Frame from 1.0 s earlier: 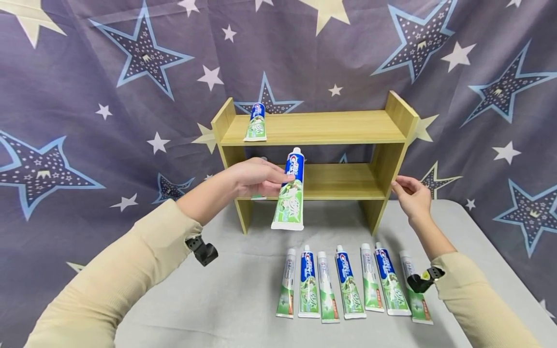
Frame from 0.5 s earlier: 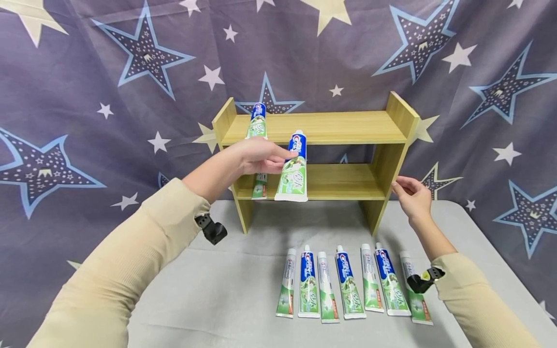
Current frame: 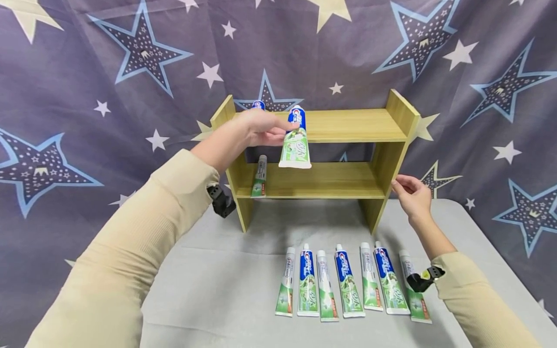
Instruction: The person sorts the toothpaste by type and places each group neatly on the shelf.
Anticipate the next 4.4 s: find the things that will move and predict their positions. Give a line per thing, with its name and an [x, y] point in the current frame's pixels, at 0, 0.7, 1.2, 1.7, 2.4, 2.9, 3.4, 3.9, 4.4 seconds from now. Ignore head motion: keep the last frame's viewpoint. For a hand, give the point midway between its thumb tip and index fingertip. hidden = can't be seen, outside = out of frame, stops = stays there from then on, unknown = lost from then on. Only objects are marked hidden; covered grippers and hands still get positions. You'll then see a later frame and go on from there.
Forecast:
blue and green Crest toothpaste tube: [296, 139] [290, 117] stops
left hand: [289, 128] [282, 108] [278, 108] [277, 108] [273, 104] [283, 115] [286, 162] [288, 216] [287, 248]

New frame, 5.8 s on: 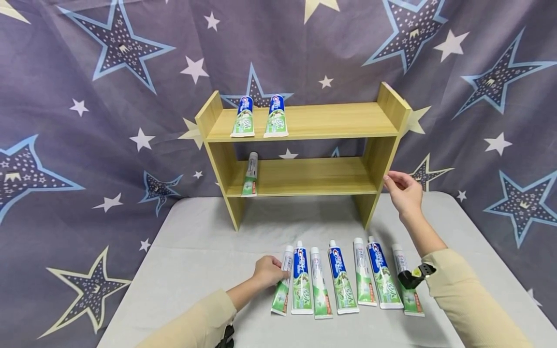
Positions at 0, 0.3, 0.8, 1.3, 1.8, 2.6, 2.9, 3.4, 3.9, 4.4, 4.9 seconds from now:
slim white and green toothpaste tube: [284, 281] [282, 282] [277, 276] [278, 269] [276, 258] [278, 235] [279, 222] [278, 194] [277, 178] [274, 173] [271, 173]
left hand: [280, 272] [277, 271] [275, 267] [275, 259] [273, 247] [275, 224] [275, 212] [274, 186] [268, 170] [264, 166] [260, 164]

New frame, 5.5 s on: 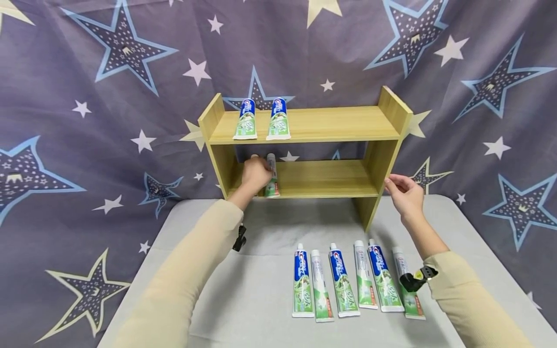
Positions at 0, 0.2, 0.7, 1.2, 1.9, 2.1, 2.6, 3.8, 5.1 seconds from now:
left hand: [264, 173] [266, 172] [255, 177] [229, 180] [210, 176] [210, 173] [208, 171] [211, 168] [212, 169]
right hand: [379, 179] [379, 179] [379, 182] [373, 207] [342, 247] [334, 253] [317, 267] [294, 281] [291, 278]

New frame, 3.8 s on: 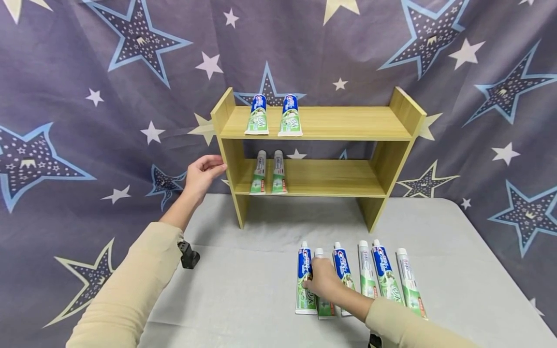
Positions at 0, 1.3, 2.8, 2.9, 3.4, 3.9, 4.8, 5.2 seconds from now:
blue and green Crest toothpaste tube: [305, 279] [299, 279] [308, 260] [309, 256] [316, 236] [325, 211] [339, 159] [338, 136]
right hand: [300, 279] [296, 275] [302, 259] [303, 256] [310, 235] [321, 209] [335, 156] [333, 134]

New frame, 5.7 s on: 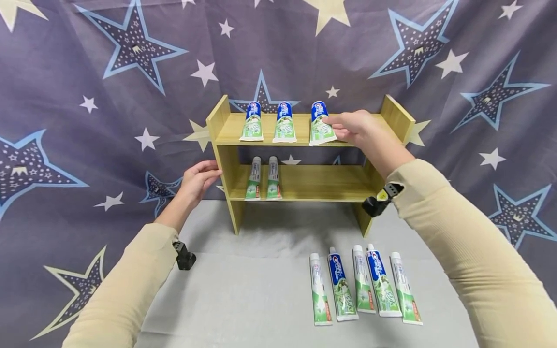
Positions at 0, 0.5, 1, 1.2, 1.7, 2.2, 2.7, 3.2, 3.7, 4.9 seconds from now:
blue and green Crest toothpaste tube: [321, 124] [310, 122] stops
right hand: [321, 121] [312, 119] [312, 116] [313, 116] [320, 121] [325, 161] [325, 220] [319, 260] [314, 276] [306, 283]

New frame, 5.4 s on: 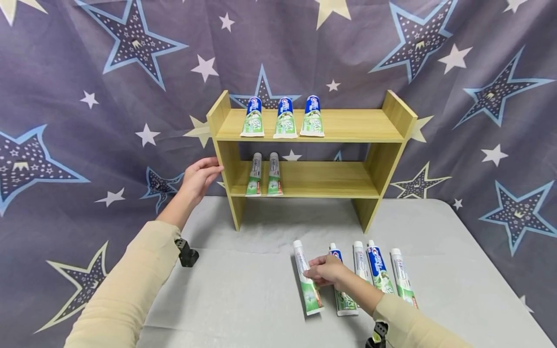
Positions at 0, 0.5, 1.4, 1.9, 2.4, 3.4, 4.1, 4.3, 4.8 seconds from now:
slim white and green toothpaste tube: [306, 278] [306, 255] [309, 214] [303, 195] [297, 182] [293, 174] stops
right hand: [301, 270] [300, 247] [303, 208] [297, 192] [293, 180] [291, 175] [291, 175] [290, 174] [301, 181]

